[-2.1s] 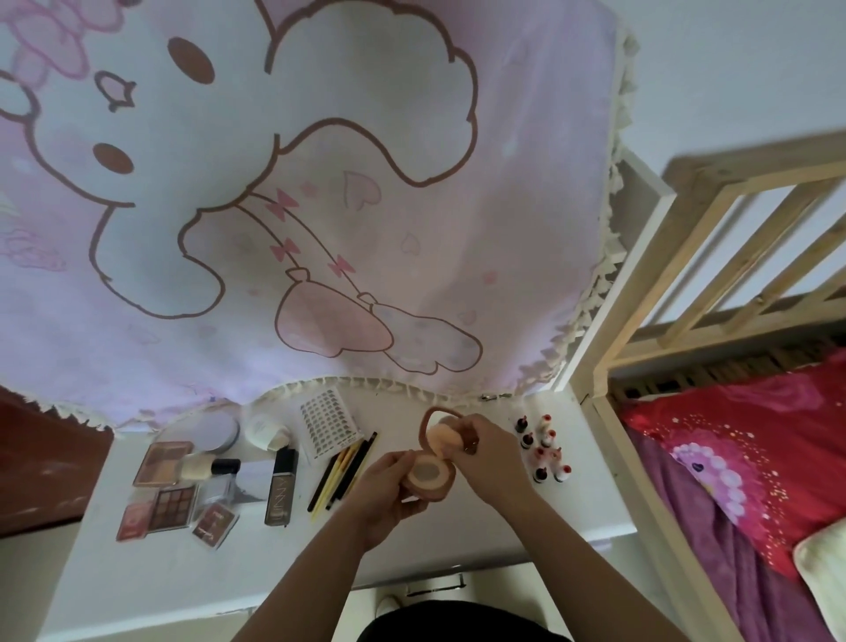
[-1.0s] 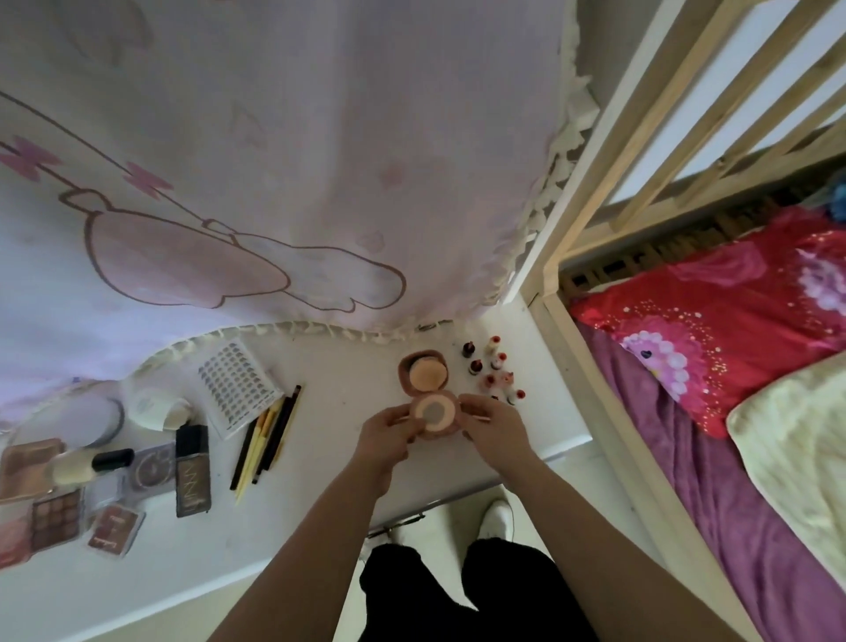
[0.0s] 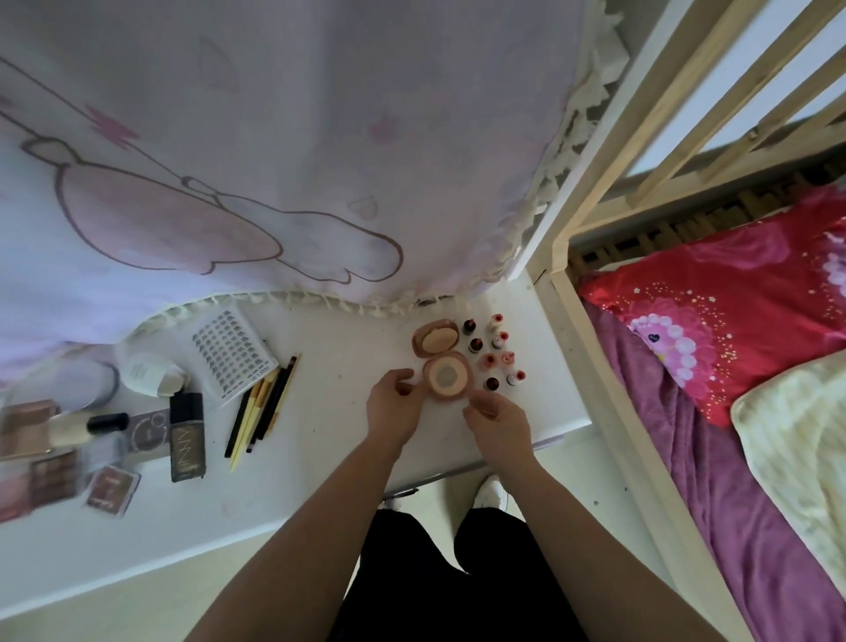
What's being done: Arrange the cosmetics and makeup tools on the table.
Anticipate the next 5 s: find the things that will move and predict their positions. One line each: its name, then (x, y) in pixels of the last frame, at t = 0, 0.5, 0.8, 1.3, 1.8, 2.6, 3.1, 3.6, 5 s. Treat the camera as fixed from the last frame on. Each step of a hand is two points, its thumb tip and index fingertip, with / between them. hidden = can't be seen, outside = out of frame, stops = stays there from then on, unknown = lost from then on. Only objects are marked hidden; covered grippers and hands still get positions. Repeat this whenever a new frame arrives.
round loose powder jar: (82, 388) (82, 388) (82, 388) (82, 388) (89, 383) (75, 443) (182, 454) (204, 450) (188, 430)
clear round jar lid: (81, 383) (81, 383) (81, 383) (81, 383) (91, 379) (90, 436) (201, 446) (225, 440) (221, 420)
left hand: (423, 382)/(414, 373) (271, 456)/(254, 438) (175, 450)/(177, 444) (72, 436)/(71, 414) (98, 391)/(80, 371) (91, 467)/(78, 420) (147, 428)/(196, 409) (164, 398)/(236, 397) (166, 382)/(214, 386)
right hand: (468, 412)/(465, 395) (349, 422)/(342, 417) (264, 401)/(262, 394) (162, 409)/(167, 393) (162, 463)/(143, 430) (94, 419)/(95, 427) (175, 450)/(193, 435) (176, 498)/(205, 422) (173, 487)/(213, 362)

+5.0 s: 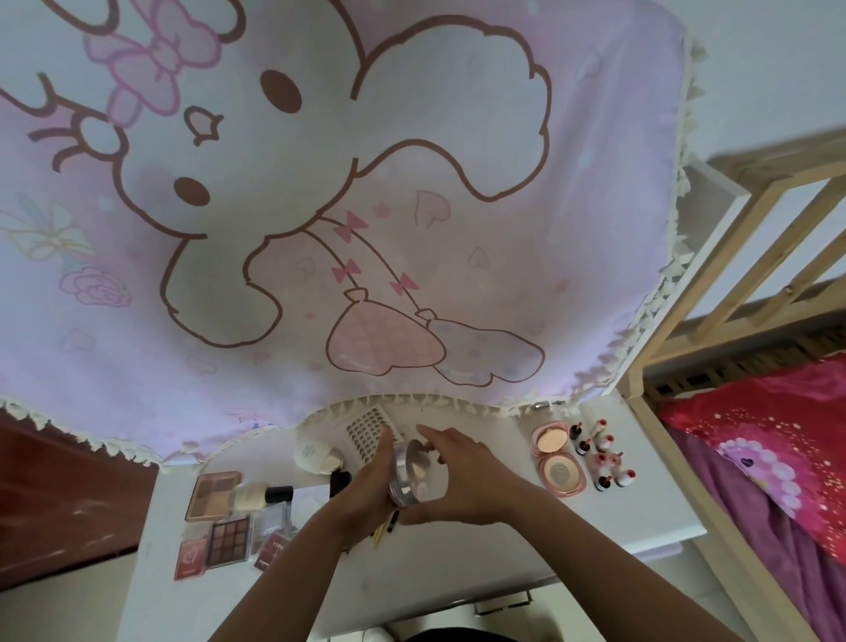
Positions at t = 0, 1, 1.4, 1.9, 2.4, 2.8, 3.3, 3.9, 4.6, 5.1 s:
round loose powder jar: (403, 474) (416, 473) (409, 474) (442, 479) (489, 460) (503, 450) stops
clear round jar lid: (416, 473) (430, 472) (456, 459) (515, 487) (528, 498) (524, 496) (517, 498) stops
square mirrored powder compact: (311, 503) (311, 503) (311, 503) (311, 503) (311, 503) (311, 503) (311, 503) (302, 511) (329, 457) (375, 438)
left hand: (393, 436)/(421, 442) (401, 433)/(419, 437) (394, 427)/(404, 439) (429, 460)/(436, 462) (479, 461)/(475, 461) (488, 453)/(481, 455) (371, 476)/(373, 474) (278, 551)/(287, 534) (308, 442)/(319, 437) (355, 419)/(373, 420)
right hand: (404, 510)/(415, 428) (414, 513)/(426, 421) (441, 490)/(437, 422) (491, 514)/(516, 459) (513, 515)/(545, 483) (523, 516)/(551, 484) (453, 485)/(471, 447) (322, 515)/(310, 493) (327, 458)/(322, 445) (388, 447)/(389, 419)

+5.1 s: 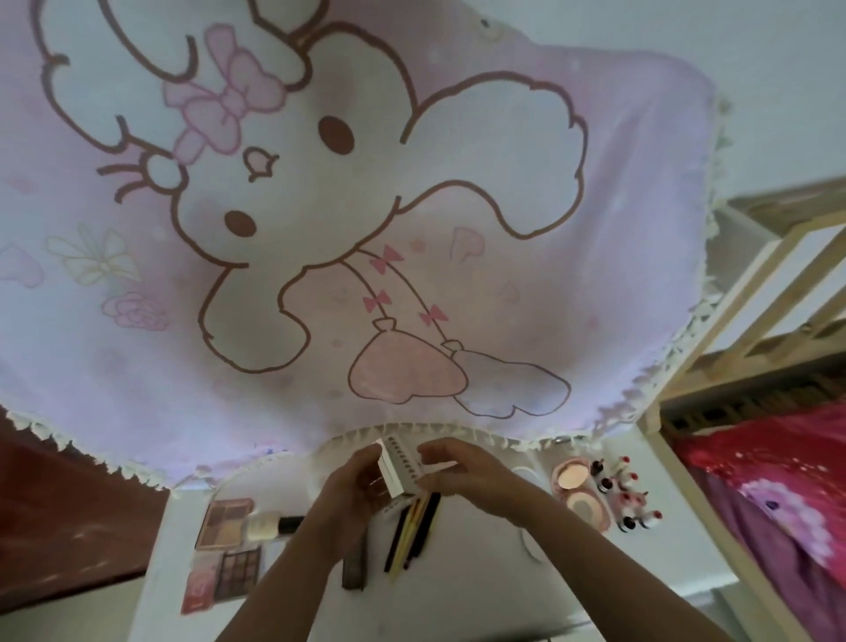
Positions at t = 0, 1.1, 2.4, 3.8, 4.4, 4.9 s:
square mirrored powder compact: (400, 470) (424, 503) (426, 496) (420, 509) (429, 486) (447, 480)
tan rectangular makeup sponge: hidden hidden hidden hidden (432, 506) (451, 489)
left hand: (381, 450)/(397, 451) (429, 520)/(424, 459) (403, 455)/(439, 469) (404, 465)/(455, 493) (407, 463)/(458, 502) (434, 476)/(459, 493)
right hand: (416, 481)/(415, 450) (445, 489)/(434, 488) (425, 518)/(422, 481) (429, 541)/(422, 509) (456, 446)/(453, 450) (457, 483)/(463, 464)

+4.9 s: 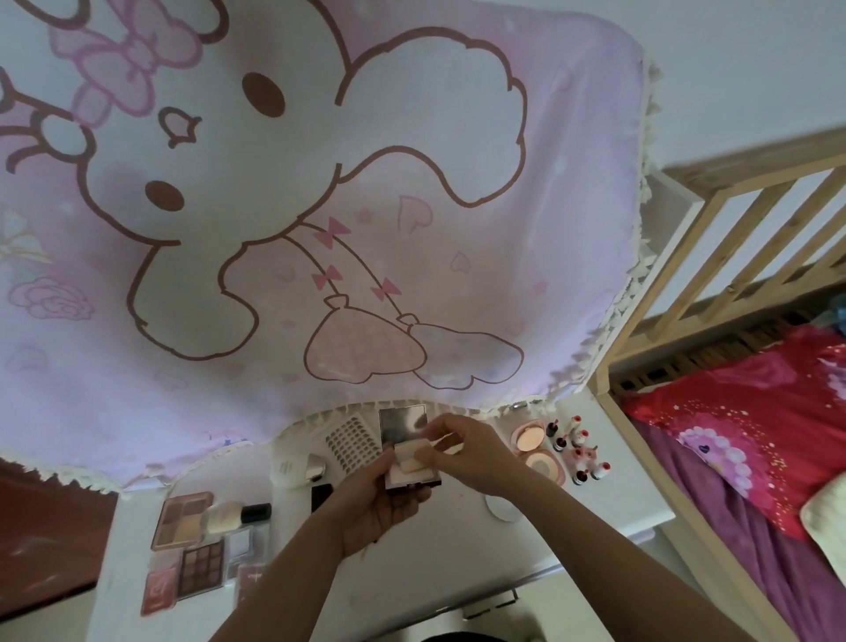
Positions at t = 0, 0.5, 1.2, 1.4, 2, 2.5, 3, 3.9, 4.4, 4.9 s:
square mirrored powder compact: (408, 451) (419, 462) (431, 488) (439, 500) (461, 484) stops
tan rectangular makeup sponge: (412, 459) (418, 442) (439, 464) (443, 472) (455, 462) stops
false eyelash tray: (352, 446) (352, 446) (352, 446) (352, 446) (352, 446) (352, 446) (352, 446) (345, 449) (323, 437) (312, 451)
dark foundation bottle with black cap: (321, 499) (321, 499) (321, 499) (321, 499) (321, 499) (321, 499) (321, 499) (281, 509) (281, 515) (281, 520)
bunch of yellow and black makeup brushes: (368, 520) (368, 520) (368, 520) (368, 520) (368, 520) (368, 520) (368, 520) (379, 516) (386, 476) (383, 471)
left hand: (396, 448)/(422, 463) (410, 462)/(423, 493) (424, 466)/(435, 465) (439, 486)/(434, 480) (453, 474)/(447, 477) (449, 469)/(439, 471) (391, 480)/(389, 479) (282, 575)/(285, 535) (269, 570)/(272, 518) (239, 548)/(239, 499)
right hand: (419, 453)/(424, 434) (422, 436)/(421, 424) (444, 467)/(446, 440) (449, 475)/(450, 448) (482, 535)/(478, 525) (489, 534)/(495, 526) (474, 493)/(474, 484) (379, 491)/(375, 478) (346, 500)/(329, 469) (344, 514)/(321, 484)

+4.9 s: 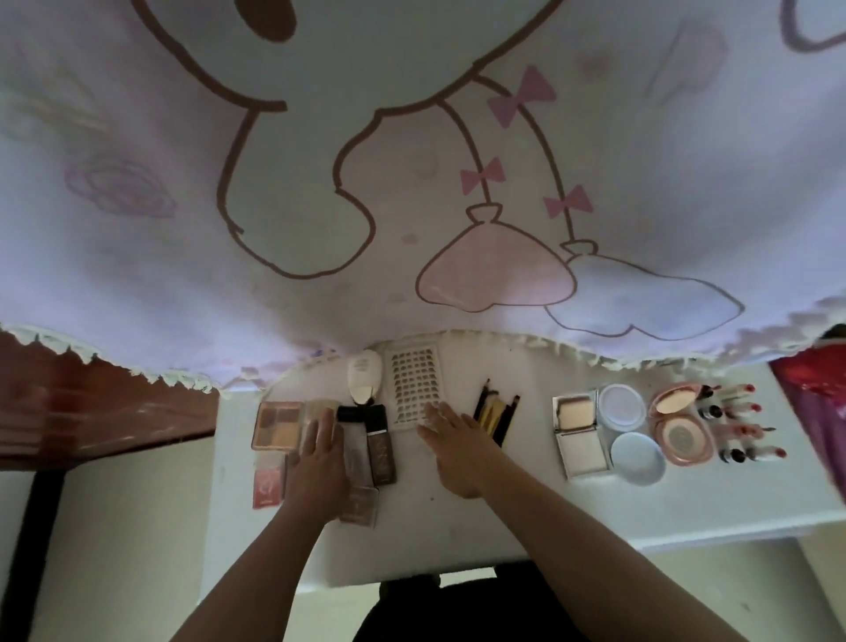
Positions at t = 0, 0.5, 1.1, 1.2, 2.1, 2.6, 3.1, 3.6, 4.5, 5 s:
dark foundation bottle with black cap: (379, 445) (369, 465) (359, 447) stops
slim black eyeliner pencil: hidden hidden (490, 429) (490, 429) (501, 466) (520, 486) (513, 438) (476, 398) (488, 435) (527, 447)
short black pencil cap: hidden hidden hidden hidden hidden hidden hidden hidden (554, 489) (553, 442)
bunch of yellow and black makeup brushes: (490, 413) (479, 434) (477, 426) (458, 437) (452, 435) (443, 441) stops
left hand: (340, 467)/(337, 418) (354, 459)/(371, 423) (450, 457)/(492, 425) (433, 457)/(471, 418) (442, 444)/(454, 415) (470, 444)/(506, 426) (504, 395)/(510, 393) (455, 362)/(457, 372) (493, 455)/(494, 458) (527, 467)/(525, 474)
right hand: (447, 452)/(421, 415) (472, 466)/(468, 444) (515, 495)/(515, 471) (508, 484)/(505, 464) (502, 508)/(516, 524) (536, 507)/(532, 503) (519, 466)/(506, 467) (548, 459)/(524, 462) (544, 502)/(549, 489) (561, 483)/(550, 468)

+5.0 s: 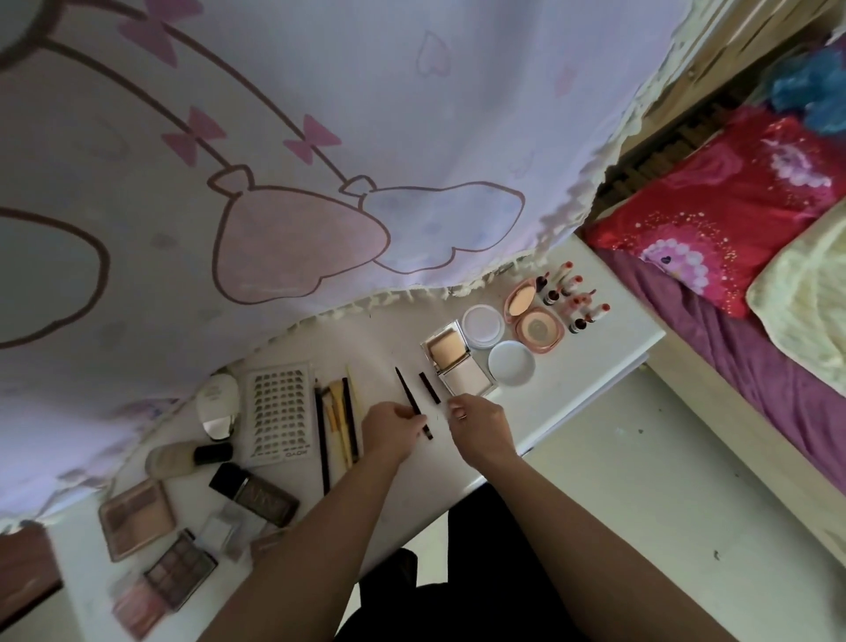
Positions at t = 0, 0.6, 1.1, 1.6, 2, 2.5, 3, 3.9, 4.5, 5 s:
slim black eyeliner pencil: (412, 401) (431, 389) stops
slim black brow pencil: (350, 418) (350, 418) (341, 416) (333, 400) (330, 391) (394, 397) (420, 416) (431, 389) (424, 389) (424, 389)
short black brow pencil cap: hidden hidden hidden hidden hidden (308, 374) (367, 392) (420, 392) stops
left hand: (424, 419)/(424, 426) (326, 425)/(320, 423) (319, 455)/(313, 444) (289, 395)/(305, 410) (320, 358)/(328, 361) (301, 366)/(303, 376) (369, 406)/(364, 401) (420, 392)/(418, 392) (277, 437)/(284, 421) (269, 438)/(280, 422)
right hand: (458, 417)/(446, 408) (387, 426)/(388, 419) (355, 432)/(360, 433) (345, 426)/(348, 426) (358, 401)/(350, 425) (414, 414)/(411, 436) (437, 434)/(434, 433) (446, 413)/(448, 416) (344, 448)/(351, 445) (321, 471)/(335, 487)

